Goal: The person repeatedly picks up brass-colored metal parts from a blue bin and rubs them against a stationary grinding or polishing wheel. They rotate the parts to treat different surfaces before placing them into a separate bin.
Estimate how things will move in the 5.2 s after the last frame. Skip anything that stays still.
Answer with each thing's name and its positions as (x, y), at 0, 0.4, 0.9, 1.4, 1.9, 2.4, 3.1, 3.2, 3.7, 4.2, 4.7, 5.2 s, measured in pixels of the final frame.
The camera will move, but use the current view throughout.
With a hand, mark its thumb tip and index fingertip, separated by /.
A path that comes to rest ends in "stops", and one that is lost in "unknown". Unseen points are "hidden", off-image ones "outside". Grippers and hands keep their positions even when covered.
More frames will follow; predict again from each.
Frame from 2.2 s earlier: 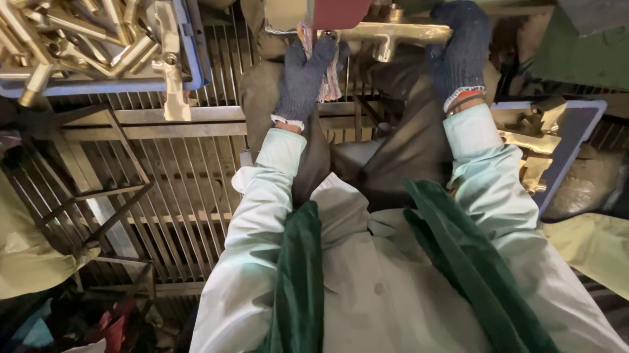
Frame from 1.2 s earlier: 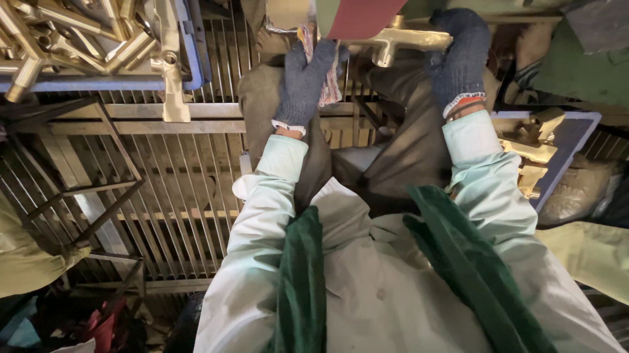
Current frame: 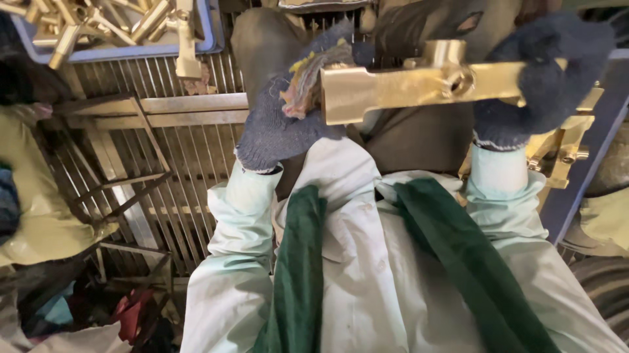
brass faucet body: (444, 84) outside outside outside outside outside outside outside outside (399, 58) (408, 131) (369, 15)
multicolored cloth rag: (307, 84) (313, 8) (324, 32) (301, 37) (318, 34) (305, 37) (317, 34) (307, 34) (319, 33) (295, 42) (276, 75) (267, 33)
left hand: (345, 100)/(338, 59) (338, 6)/outside outside/(324, 6) (292, 2)/(296, 2) outside/(314, 2) outside outside outside outside (317, 72)/(297, 29) (308, 98)/(298, 56) (296, 56)/(282, 18)
right hand: (554, 39)/(570, 18) outside outside outside outside outside outside outside outside (459, 88)/(475, 61) (502, 148)/(514, 126) (450, 7)/outside

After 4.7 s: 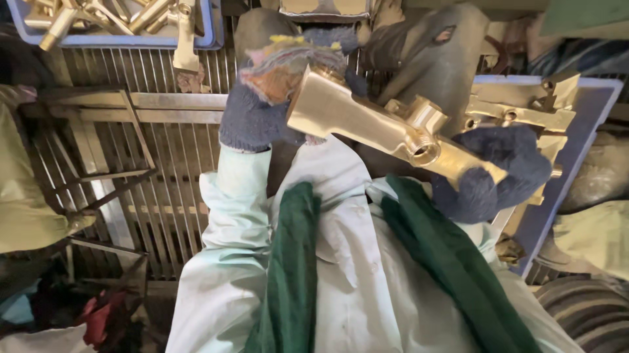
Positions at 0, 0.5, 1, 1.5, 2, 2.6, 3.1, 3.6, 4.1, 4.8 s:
brass faucet body: (403, 135) (371, 21) outside outside (382, 103) (348, 119) (401, 98) outside outside outside
multicolored cloth rag: (275, 73) (270, 30) (269, 8) (320, 41) (278, 35) (294, 66) (290, 68) (323, 28) (332, 30) (329, 32)
left hand: (305, 98)/(298, 56) (297, 54)/(286, 17) (292, 7)/(291, 3) outside/(316, 5) (308, 61)/(290, 18) (307, 95)/(303, 58) (326, 98)/(319, 53) (334, 8)/outside outside/(337, 1) outside
right hand: (494, 154)/(506, 134) (447, 21)/(438, 13) outside outside (422, 142)/(438, 122) (352, 174)/(352, 147) (467, 107)/(457, 82) outside outside outside

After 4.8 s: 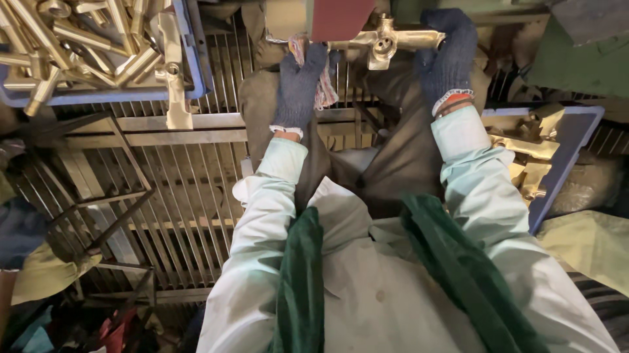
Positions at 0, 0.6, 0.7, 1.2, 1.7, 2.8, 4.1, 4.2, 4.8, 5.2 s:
brass faucet body: (381, 40) (380, 40) (378, 42) (416, 192) (418, 139) (364, 52) (384, 48) (376, 47) (353, 49) (380, 47)
multicolored cloth rag: (322, 83) (321, 84) (320, 86) (289, 172) (298, 136) (303, 96) (321, 95) (316, 95) (299, 96) (321, 93)
left hand: (319, 47)/(324, 51) (318, 51)/(321, 49) (316, 50)/(315, 53) (327, 213)/(316, 158) (330, 172)/(326, 124) (297, 58)/(302, 63) (313, 57)/(317, 58) (308, 55)/(314, 58) (286, 57)/(293, 57) (312, 54)/(319, 58)
right hand: (439, 27)/(440, 11) (444, 21)/(438, 10) (434, 36)/(444, 14) (473, 188)/(485, 172) (497, 121)/(503, 101) (425, 42)/(432, 32) (433, 58)/(452, 35) (455, 36)/(444, 34) (425, 30)/(417, 31) (450, 25)/(437, 20)

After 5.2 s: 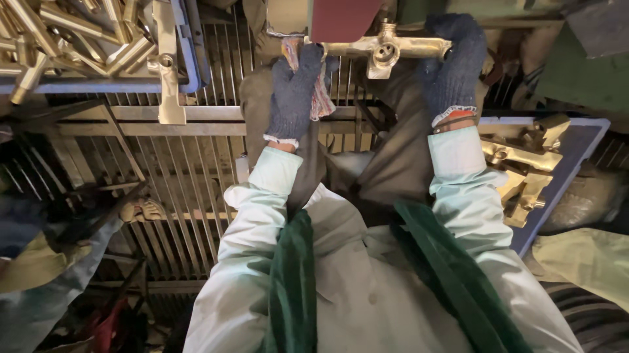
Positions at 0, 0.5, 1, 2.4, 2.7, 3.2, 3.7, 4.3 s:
brass faucet body: (383, 48) (394, 137) (406, 216) (344, 48) (349, 46) (358, 45) (393, 171) (307, 65)
multicolored cloth rag: (319, 93) (295, 101) (279, 145) (257, 79) (259, 61) (331, 73) (262, 144) (263, 95)
left hand: (312, 53)/(319, 57) (316, 122)/(302, 90) (308, 178)/(290, 128) (291, 73)/(274, 51) (282, 55)/(283, 53) (302, 26)/(311, 4) (298, 157)/(287, 132) (226, 65)/(236, 56)
right hand: (456, 29)/(443, 23) (448, 169)/(464, 172) (506, 254)/(517, 242) (411, 8)/(388, 23) (424, 22)/(412, 26) (414, 33)/(426, 36) (474, 208)/(501, 163) (398, 81)/(412, 60)

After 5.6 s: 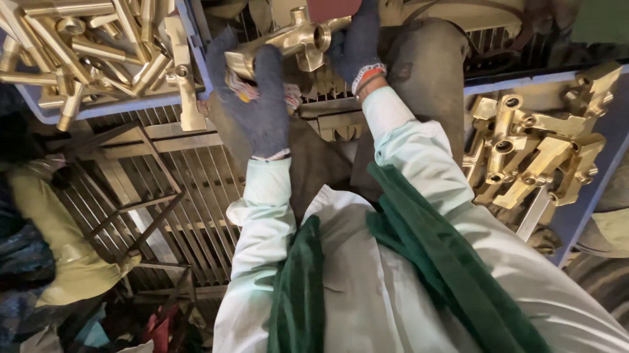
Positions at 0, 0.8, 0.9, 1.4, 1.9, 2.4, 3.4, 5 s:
brass faucet body: (295, 41) (377, 200) (374, 194) (358, 99) (351, 23) (357, 21) (400, 87) (312, 28)
multicolored cloth rag: (248, 88) (277, 152) (269, 166) (269, 127) (267, 47) (315, 62) (351, 107) (276, 75)
left hand: (262, 67)/(245, 43) (317, 176)/(307, 157) (310, 182)/(294, 160) (323, 135)/(295, 105) (302, 40)/(290, 30) (280, 17)/(287, 13) (304, 82)/(334, 62) (234, 41)/(238, 29)
right hand: outside (386, 204)/(345, 183) (412, 180)/(372, 163) (402, 72)/(409, 58) outside/(402, 1) outside (461, 106)/(501, 78) outside

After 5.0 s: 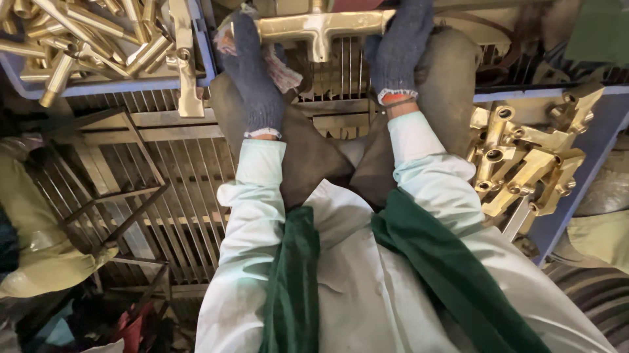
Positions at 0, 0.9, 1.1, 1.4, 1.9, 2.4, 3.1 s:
brass faucet body: (319, 24) (312, 48) (320, 134) (326, 144) (346, 134) (335, 129) (141, 80)
multicolored cloth rag: (279, 69) (285, 92) (215, 152) (228, 59) (325, 100) (298, 99) (190, 79)
left hand: (241, 29)/(244, 18) (341, 61)/(278, 34) (254, 150)/(239, 130) (256, 87)/(257, 62) (268, 59)/(278, 34) (238, 63)/(258, 34) (151, 69)/(152, 72)
right hand: (406, 5)/(400, 2) outside/(316, 4) (381, 115)/(405, 77) (364, 224)/(377, 200) (361, 214)/(377, 191) (351, 198)/(390, 177) (346, 163)/(347, 133)

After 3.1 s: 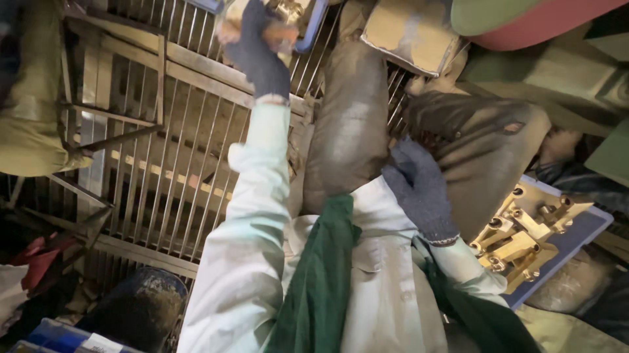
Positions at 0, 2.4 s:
right hand: (389, 173)/(402, 148) (388, 156)/(391, 143)

